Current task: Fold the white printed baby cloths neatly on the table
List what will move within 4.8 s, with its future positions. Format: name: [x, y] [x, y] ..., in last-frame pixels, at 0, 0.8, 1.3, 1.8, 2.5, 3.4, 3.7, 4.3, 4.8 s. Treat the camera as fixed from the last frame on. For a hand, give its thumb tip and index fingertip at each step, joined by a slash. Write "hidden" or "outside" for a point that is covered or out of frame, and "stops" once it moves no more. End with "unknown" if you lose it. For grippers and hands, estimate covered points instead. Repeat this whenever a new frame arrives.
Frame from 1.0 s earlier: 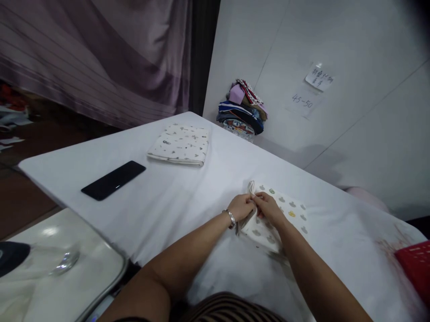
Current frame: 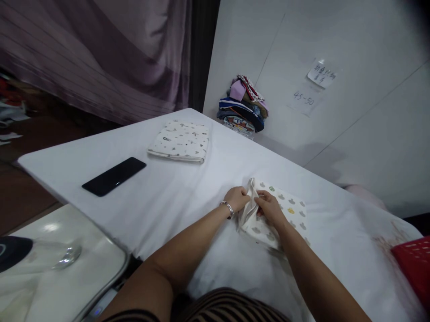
left hand: [248, 198]/[247, 200] [245, 194]/[245, 194] [247, 199]/[246, 201] [252, 202]/[255, 205] [248, 199]/[243, 197] [247, 198]/[249, 198] stops
right hand: [254, 198]/[253, 194] [251, 200]/[252, 195] [252, 200]/[252, 194] [251, 196]/[252, 194] [252, 198]/[253, 192] [252, 201]/[251, 193] [252, 203]/[249, 195] [257, 189]/[256, 189] [254, 185]/[257, 182]

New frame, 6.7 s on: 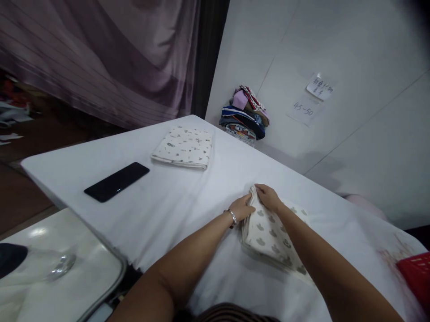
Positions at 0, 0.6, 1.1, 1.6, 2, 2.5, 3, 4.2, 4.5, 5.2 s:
white baby cloth with grey boat print: [273, 229] [274, 230] [280, 222] [284, 225] [283, 228] [289, 230] [294, 235] [275, 226] stops
left hand: [254, 210]/[253, 196] [251, 209]/[253, 204] [251, 206]/[252, 204] [251, 204]/[248, 197] [252, 204]/[248, 199] [267, 206]/[264, 199] [267, 231]/[264, 214] [256, 196]/[250, 194] [258, 196]/[250, 196] [258, 195]/[254, 194]
right hand: [258, 189]/[253, 185] [255, 190]/[253, 185] [253, 199]/[250, 190] [245, 225]/[251, 208] [238, 231]/[250, 211] [239, 232]/[248, 213] [285, 267]/[272, 253] [291, 237]/[292, 224] stops

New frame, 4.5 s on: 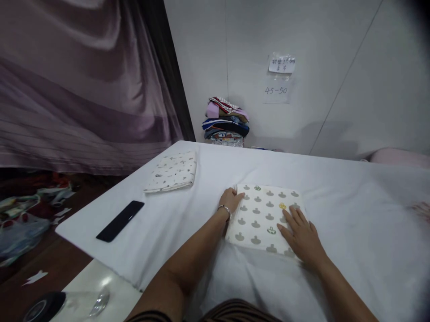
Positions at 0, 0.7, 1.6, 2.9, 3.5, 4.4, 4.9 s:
left hand: [243, 194]/[236, 196] [242, 193]/[237, 193] [239, 191]/[235, 194] [236, 187]/[235, 190] [246, 192]/[243, 183] [252, 198]/[243, 186] unknown
right hand: [281, 225]/[283, 211] [281, 226]/[283, 212] [282, 226]/[283, 212] [282, 226]/[283, 212] [281, 226]/[283, 212] [281, 226]/[283, 212] [266, 202]/[270, 188]

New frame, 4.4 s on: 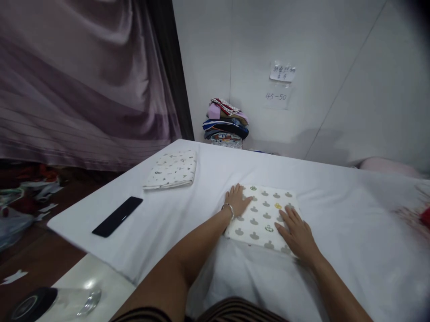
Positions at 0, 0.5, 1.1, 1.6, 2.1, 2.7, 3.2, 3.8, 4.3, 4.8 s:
right hand: [279, 225]/[280, 212] [265, 201]/[269, 189] unknown

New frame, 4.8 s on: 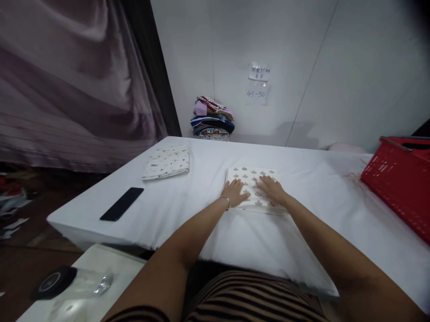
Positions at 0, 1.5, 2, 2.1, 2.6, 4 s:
left hand: [249, 195]/[243, 184] [228, 209]/[238, 197] [239, 209]/[245, 199] [235, 202]/[239, 195] [230, 185]/[228, 187] [229, 182]/[232, 187]
right hand: [257, 187]/[258, 180] [267, 213]/[264, 198] [253, 215]/[250, 201] stops

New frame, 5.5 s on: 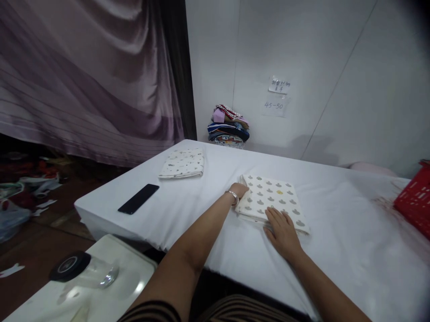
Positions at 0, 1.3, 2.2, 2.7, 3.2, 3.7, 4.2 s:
left hand: [247, 189]/[248, 192] [245, 190]/[241, 186] stops

